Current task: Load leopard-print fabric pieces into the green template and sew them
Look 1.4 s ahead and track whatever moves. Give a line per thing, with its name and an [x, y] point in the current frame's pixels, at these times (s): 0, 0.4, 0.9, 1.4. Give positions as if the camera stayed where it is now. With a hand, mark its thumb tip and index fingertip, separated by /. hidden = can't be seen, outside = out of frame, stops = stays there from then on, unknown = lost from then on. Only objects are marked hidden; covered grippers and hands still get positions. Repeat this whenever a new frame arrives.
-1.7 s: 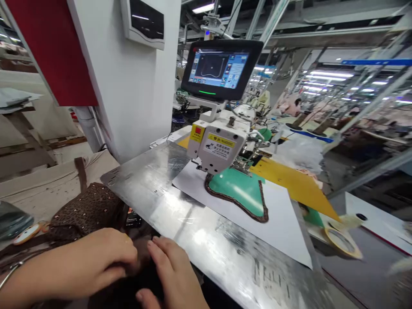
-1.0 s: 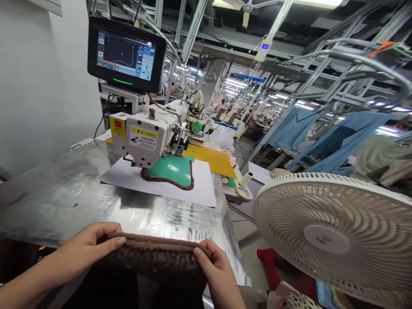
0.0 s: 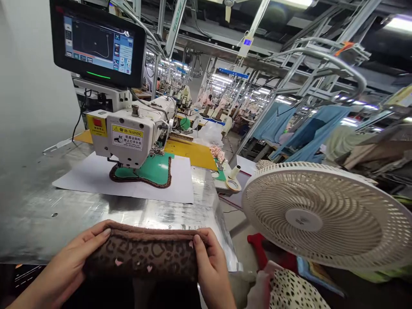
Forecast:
brown leopard-print fabric piece: [147, 255] [150, 264] [150, 257] [154, 256]
left hand: [113, 229]/[125, 221] [119, 227]/[124, 227] [121, 231]/[124, 237] [128, 233]/[126, 243]

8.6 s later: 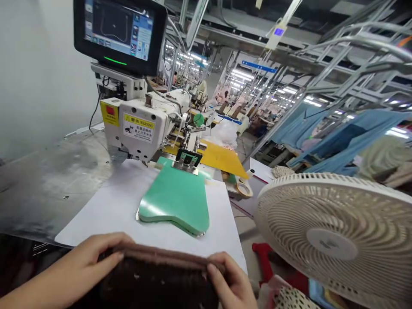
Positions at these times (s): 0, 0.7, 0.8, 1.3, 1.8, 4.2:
brown leopard-print fabric piece: hidden [158, 256] [157, 252] [156, 229] [142, 199] [167, 226]

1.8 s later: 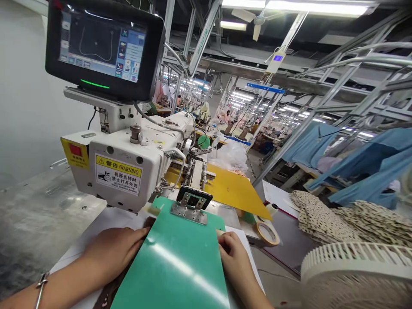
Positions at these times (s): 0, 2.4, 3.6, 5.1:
brown leopard-print fabric piece: [122, 275] outside outside outside
left hand: [142, 239]/[150, 236] outside outside outside
right hand: [217, 242]/[217, 250] outside outside outside

